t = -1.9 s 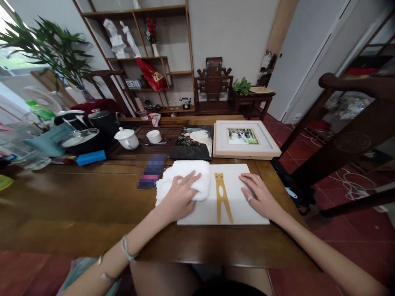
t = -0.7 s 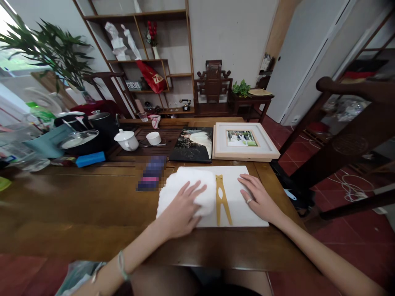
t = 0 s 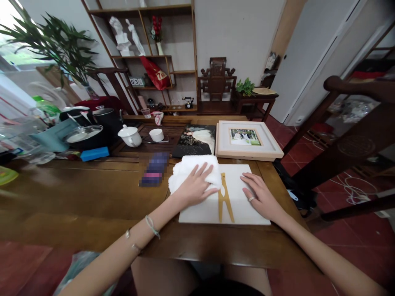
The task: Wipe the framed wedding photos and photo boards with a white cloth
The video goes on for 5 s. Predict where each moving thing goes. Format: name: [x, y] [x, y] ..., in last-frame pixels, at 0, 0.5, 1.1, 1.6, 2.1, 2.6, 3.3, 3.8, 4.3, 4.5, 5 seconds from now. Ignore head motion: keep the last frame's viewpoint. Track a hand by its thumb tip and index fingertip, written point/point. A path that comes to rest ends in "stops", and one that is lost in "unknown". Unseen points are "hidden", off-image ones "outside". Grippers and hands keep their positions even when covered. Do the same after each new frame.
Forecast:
white folded cloth: [194, 174] [190, 220] [193, 180] [192, 190] [220, 169] [213, 168] [227, 208] [225, 191] [202, 197] [192, 168] [191, 207]
left hand: [218, 193]/[208, 190] [216, 258]/[203, 250] [214, 198]/[206, 200] [212, 217]/[204, 219] [241, 173]/[232, 179] [237, 174]/[228, 180] [260, 231]/[246, 220] [254, 207]/[244, 200] [218, 203]/[219, 203] [197, 179]/[201, 183] [204, 230]/[203, 225]

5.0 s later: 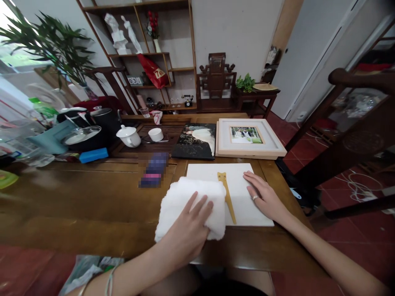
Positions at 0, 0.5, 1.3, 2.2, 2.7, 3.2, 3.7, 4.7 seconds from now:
white folded cloth: [191, 209] [188, 172] [192, 171] [193, 177] [197, 217] [204, 190] [200, 182] [210, 173]
left hand: [205, 232]/[204, 227] [206, 190]/[202, 185] [212, 187]/[206, 184] [211, 197]/[207, 193] [215, 244]/[212, 236] [229, 211]/[222, 203] [222, 203]/[216, 199] [234, 189]/[226, 184]

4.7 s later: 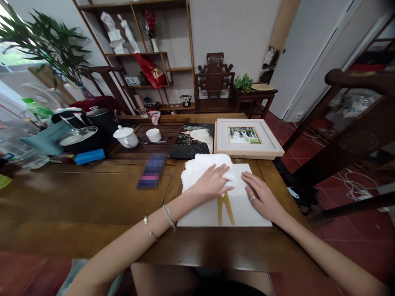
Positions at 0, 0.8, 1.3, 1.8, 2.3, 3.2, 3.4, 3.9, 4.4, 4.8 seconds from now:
white folded cloth: [209, 173] [221, 183] [222, 195] [233, 170] [199, 171] [190, 178] [189, 211] [190, 176] [190, 207] [192, 181]
left hand: [232, 190]/[225, 184] [245, 201]/[236, 192] [237, 217]/[239, 212] [248, 169]/[248, 172] [212, 182]/[215, 182] [199, 200]/[201, 202] [213, 240]/[206, 234] [210, 197]/[201, 193] [211, 238]/[203, 233] [214, 199]/[203, 204]

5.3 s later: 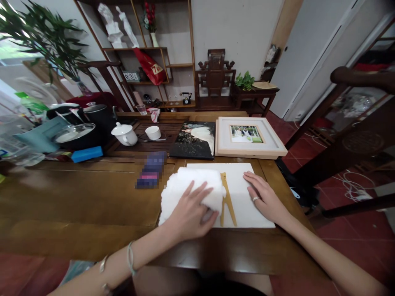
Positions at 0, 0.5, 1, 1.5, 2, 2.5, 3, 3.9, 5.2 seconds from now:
white folded cloth: [192, 195] [201, 198] [204, 175] [212, 218] [214, 178] [225, 210] [228, 216] [230, 172] [188, 176]
left hand: [215, 212]/[209, 214] [226, 221]/[220, 219] [228, 191]/[222, 193] [242, 255]/[232, 238] [242, 197]/[230, 195] [265, 243]/[249, 230] [272, 241]/[256, 228] [257, 181]/[240, 182] [210, 194]/[203, 191]

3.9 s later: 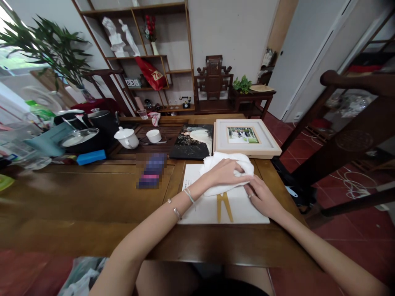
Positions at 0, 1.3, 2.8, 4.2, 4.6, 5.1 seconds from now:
white folded cloth: [226, 171] [186, 175] [188, 184] [191, 177] [195, 207] [200, 169]
left hand: [252, 178]/[236, 181] [208, 192]/[201, 190] [207, 202]/[201, 202] [204, 193]/[203, 195] [210, 228]/[208, 230] [218, 184]/[218, 184]

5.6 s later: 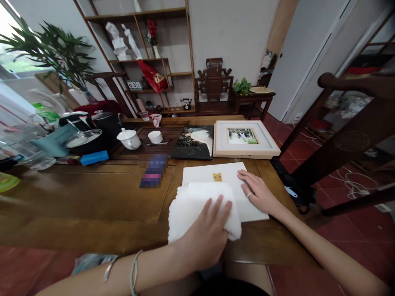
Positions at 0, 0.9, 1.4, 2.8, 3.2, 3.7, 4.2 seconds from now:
white folded cloth: [204, 212] [197, 192] [220, 171] [191, 192] [191, 185] [192, 183] [189, 217]
left hand: [224, 240]/[222, 231] [223, 200]/[220, 197] [239, 183]/[237, 179] [207, 209]/[208, 209] [210, 199]/[209, 198] [203, 200]/[205, 203] [197, 237]/[197, 245]

